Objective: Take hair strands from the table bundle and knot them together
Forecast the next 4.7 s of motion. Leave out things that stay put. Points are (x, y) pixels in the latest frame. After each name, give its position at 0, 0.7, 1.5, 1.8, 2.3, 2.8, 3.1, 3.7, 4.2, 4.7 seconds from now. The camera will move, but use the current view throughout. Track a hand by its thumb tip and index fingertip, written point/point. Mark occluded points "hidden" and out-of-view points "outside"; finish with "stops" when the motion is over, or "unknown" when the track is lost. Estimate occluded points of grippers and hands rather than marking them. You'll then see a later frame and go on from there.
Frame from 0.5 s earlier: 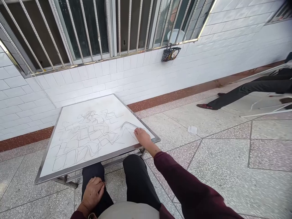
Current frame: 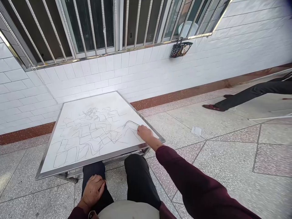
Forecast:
long thin hair strand: hidden (138, 129) (127, 172) (124, 176) (134, 197) (137, 198) (137, 197) (140, 199) (139, 200) (135, 189)
left hand: (103, 182)/(106, 183) (105, 183)/(109, 181) (105, 172)/(106, 159) (100, 168)/(103, 160) (105, 176)/(108, 163) (108, 186)/(111, 168) (108, 186)/(111, 167) (103, 189)/(109, 168) (108, 180)/(107, 163) (101, 176)/(98, 160)
right hand: (138, 130)/(139, 130) (141, 133)/(140, 133) (128, 175)/(127, 173) (125, 181)/(123, 175) (112, 174)/(109, 174) (114, 183)/(111, 185) (114, 182)/(111, 184) (117, 181)/(113, 184) (117, 179)/(113, 182) (117, 170)/(115, 172)

